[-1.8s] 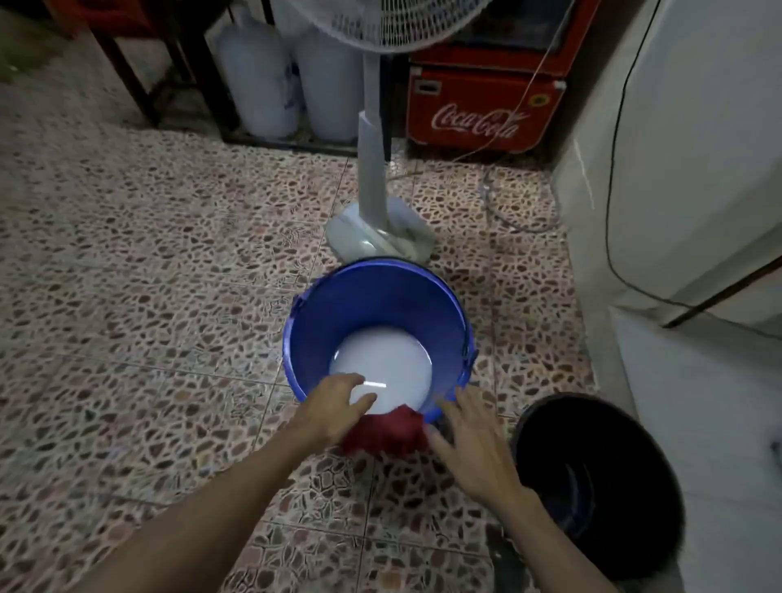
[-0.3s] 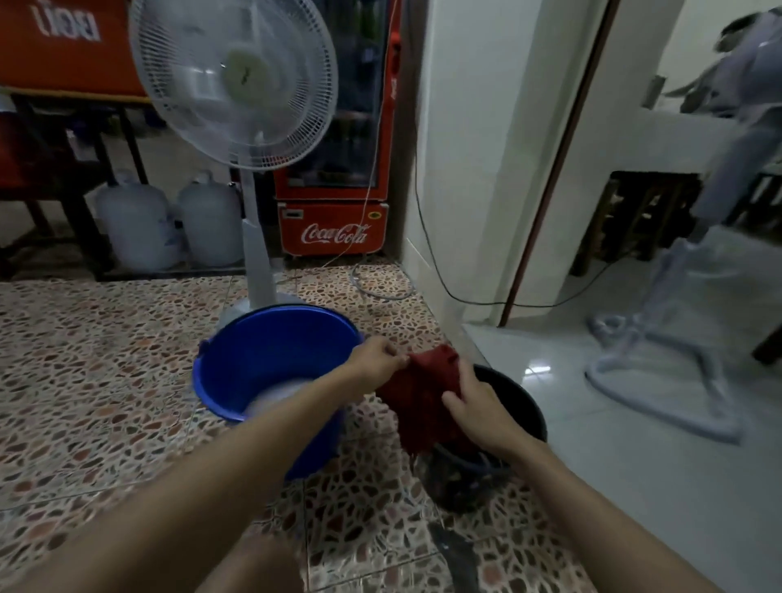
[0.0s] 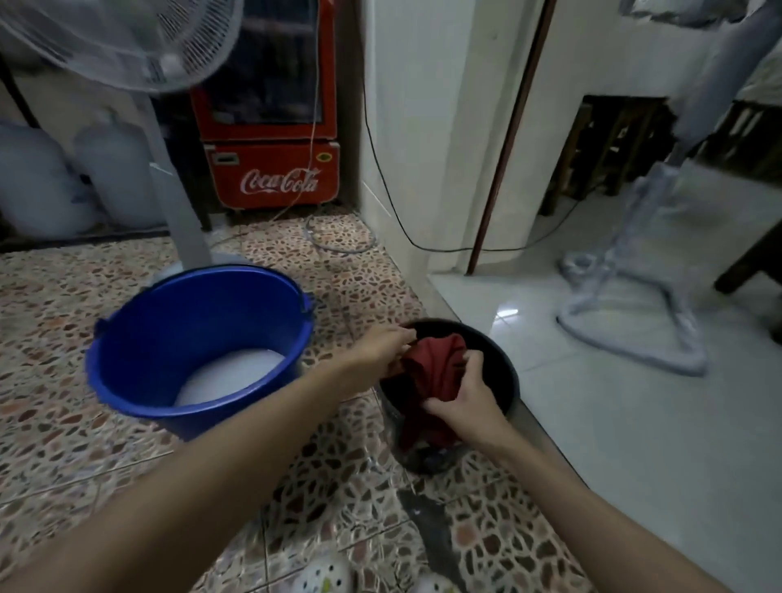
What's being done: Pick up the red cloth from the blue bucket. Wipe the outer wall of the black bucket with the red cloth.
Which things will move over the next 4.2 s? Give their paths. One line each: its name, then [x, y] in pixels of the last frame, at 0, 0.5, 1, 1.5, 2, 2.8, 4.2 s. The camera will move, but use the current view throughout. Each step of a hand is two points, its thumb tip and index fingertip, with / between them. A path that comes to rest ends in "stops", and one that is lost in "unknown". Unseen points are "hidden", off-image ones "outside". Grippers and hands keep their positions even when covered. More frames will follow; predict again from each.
red cloth: [431, 379] [475, 387] [487, 341] [410, 381] [420, 387] [406, 382] [483, 394]
black bucket: [446, 397] [435, 391] [431, 409] [442, 428] [438, 437] [440, 424] [434, 444]
left hand: [414, 339]/[418, 345] [406, 423]/[444, 414] [396, 362]/[410, 336] [387, 388]/[390, 364] [383, 395]/[388, 371] [386, 359]/[396, 348] [394, 390]/[387, 369]
right hand: [424, 400]/[451, 366] [485, 392]/[489, 372] [496, 351]/[499, 334] [412, 380]/[414, 373] [422, 399]/[427, 375] [405, 403]/[405, 379] [490, 396]/[495, 387]

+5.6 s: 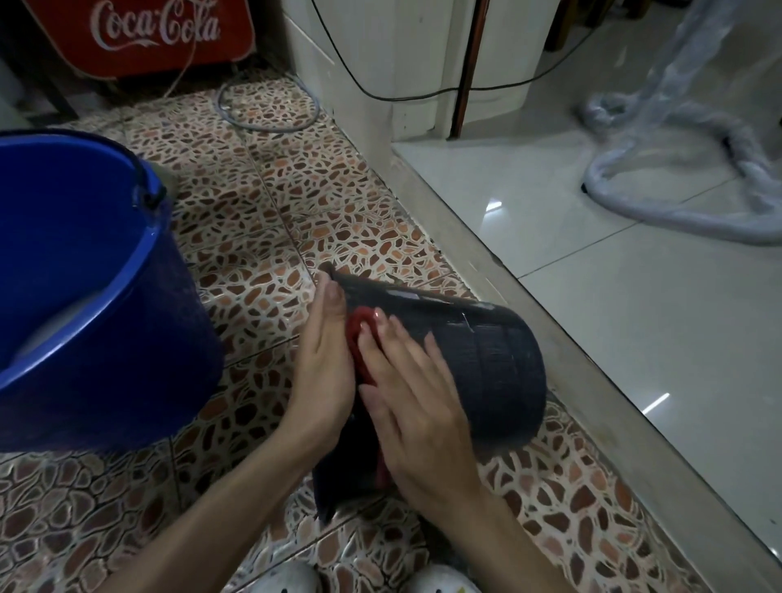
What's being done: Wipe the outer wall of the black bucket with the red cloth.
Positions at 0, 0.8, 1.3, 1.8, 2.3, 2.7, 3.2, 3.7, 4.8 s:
red cloth: [363, 340] [457, 338] [463, 310] [367, 361] [530, 327] [355, 340] [534, 323] [366, 312] [456, 300]
left hand: [334, 280]/[334, 261] [324, 291]/[306, 268] [329, 303]/[316, 272] [328, 299]/[324, 278] [322, 305]/[312, 275] [321, 315]/[324, 284] [327, 294]/[318, 262] [327, 323]/[331, 282] [334, 387]/[334, 341]
right hand: [372, 376]/[368, 325] [475, 353]/[477, 307] [467, 322]/[462, 293] [379, 384]/[372, 334] [536, 334]/[538, 304] [354, 362]/[358, 305] [539, 333]/[541, 306] [376, 323]/[385, 276] [454, 304]/[461, 278]

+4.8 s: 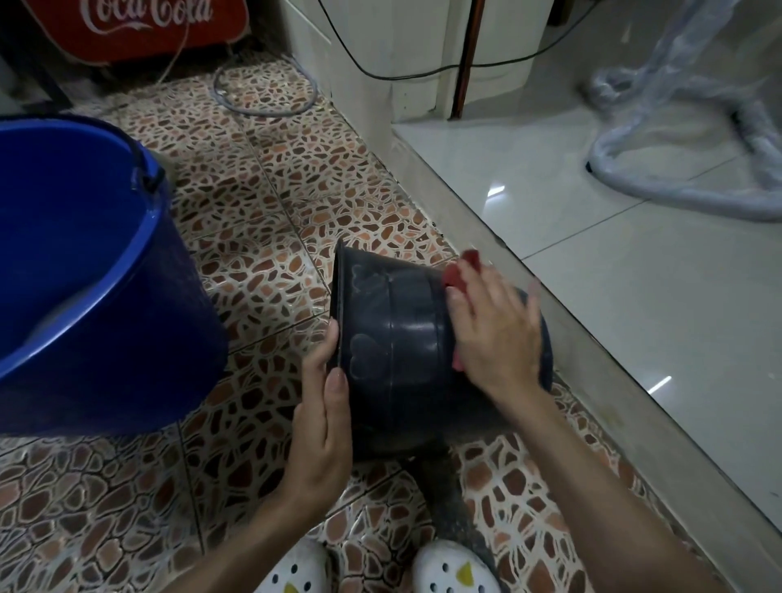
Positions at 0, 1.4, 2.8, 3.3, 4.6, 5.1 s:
red cloth: [459, 281] [390, 351] [533, 300] [390, 285] [526, 300] [368, 319]
left hand: [339, 368]/[338, 322] [340, 323]/[339, 281] [346, 316]/[342, 282] [340, 351]/[347, 312] [344, 317]/[334, 277] [336, 312]/[326, 277]
right hand: [457, 285]/[464, 259] [411, 371]/[405, 334] [545, 308]/[541, 284] [402, 299]/[402, 258] [539, 307]/[534, 285] [388, 337]/[373, 298]

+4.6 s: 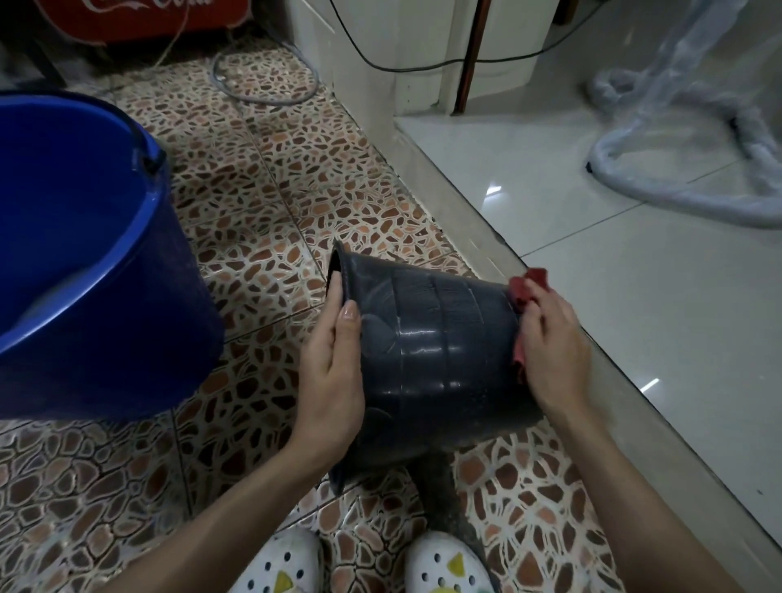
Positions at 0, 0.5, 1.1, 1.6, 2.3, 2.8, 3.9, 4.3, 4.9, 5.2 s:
red cloth: [525, 296] [369, 310] [534, 305] [390, 284] [372, 301] [542, 314] [374, 312] [486, 294] [394, 286] [541, 302]
black bucket: [434, 358] [436, 349] [427, 363] [429, 344] [435, 353] [432, 355] [433, 345] [437, 348] [439, 339] [439, 342]
left hand: [346, 306]/[337, 267] [338, 301]/[329, 267] [342, 265]/[327, 237] [340, 304]/[325, 266] [331, 269]/[345, 246] [340, 278]/[340, 250] [333, 247]/[352, 247] [354, 335]/[356, 294] [357, 354]/[345, 298] [364, 382]/[353, 323]
right hand: [538, 304]/[534, 281] [390, 328]/[376, 289] [530, 321]/[525, 289] [404, 292]/[398, 263] [385, 317]/[384, 272] [555, 317]/[551, 291] [390, 326]/[377, 286] [502, 300]/[499, 273] [420, 294]/[415, 262] [554, 309]/[550, 283]

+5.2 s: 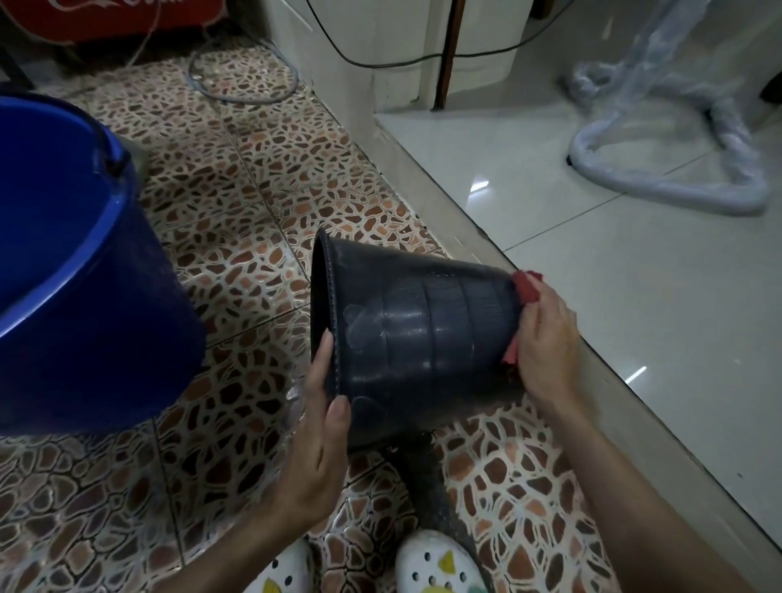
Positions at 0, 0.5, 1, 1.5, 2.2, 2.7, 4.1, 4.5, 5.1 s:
red cloth: [524, 296] [357, 270] [521, 287] [425, 272] [437, 286] [415, 295] [496, 281] [506, 287] [447, 281]
left hand: [343, 384]/[330, 324] [323, 273]/[345, 260] [332, 335]/[361, 325] [347, 368]/[367, 349] [326, 261]/[357, 283] [331, 297]/[354, 283] [352, 375]/[334, 311] [355, 394]/[335, 329] [336, 265]/[328, 239]
right hand: [537, 302]/[532, 277] [369, 284]/[367, 248] [533, 291]/[533, 266] [442, 271]/[438, 251] [449, 307]/[445, 277] [422, 319]/[412, 283] [490, 290]/[483, 260] [530, 294]/[530, 269] [462, 298]/[466, 263]

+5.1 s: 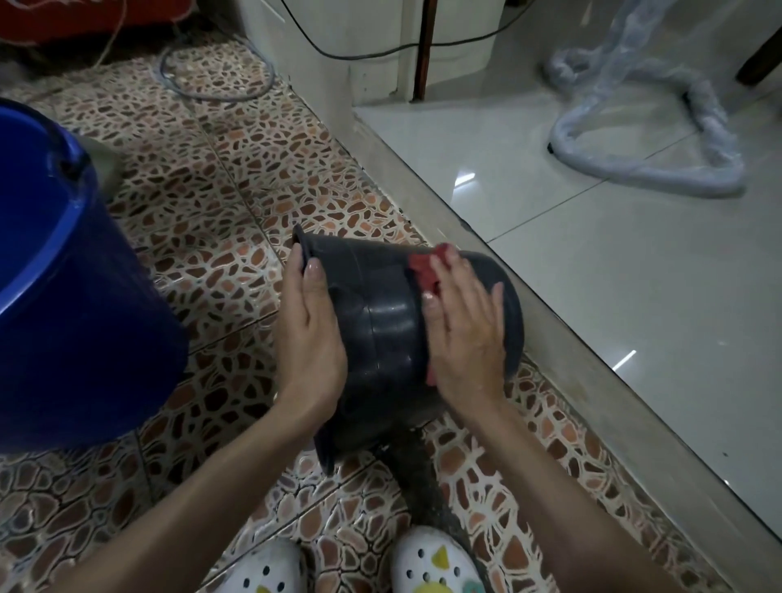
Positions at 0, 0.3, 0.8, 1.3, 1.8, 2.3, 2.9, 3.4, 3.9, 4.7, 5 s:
red cloth: [428, 275] [491, 275] [442, 269] [373, 265] [506, 272] [477, 277] [449, 276] [364, 288] [520, 289] [505, 268] [370, 281]
left hand: [310, 263]/[303, 238] [316, 301]/[301, 259] [315, 355]/[302, 302] [308, 249]/[305, 229] [320, 323]/[309, 278] [317, 355]/[300, 299] [320, 397]/[302, 334] [295, 229]/[314, 234] [311, 341]/[321, 316] [311, 389]/[306, 329] [318, 389]/[303, 331]
right hand: [443, 291]/[446, 256] [498, 292]/[495, 260] [455, 272]/[451, 254] [365, 295]/[360, 258] [498, 284]/[492, 264] [478, 272]/[476, 251] [456, 279]/[449, 260] [369, 308]/[362, 267] [536, 297]/[528, 278] [521, 272]/[507, 266] [377, 290]/[382, 255]

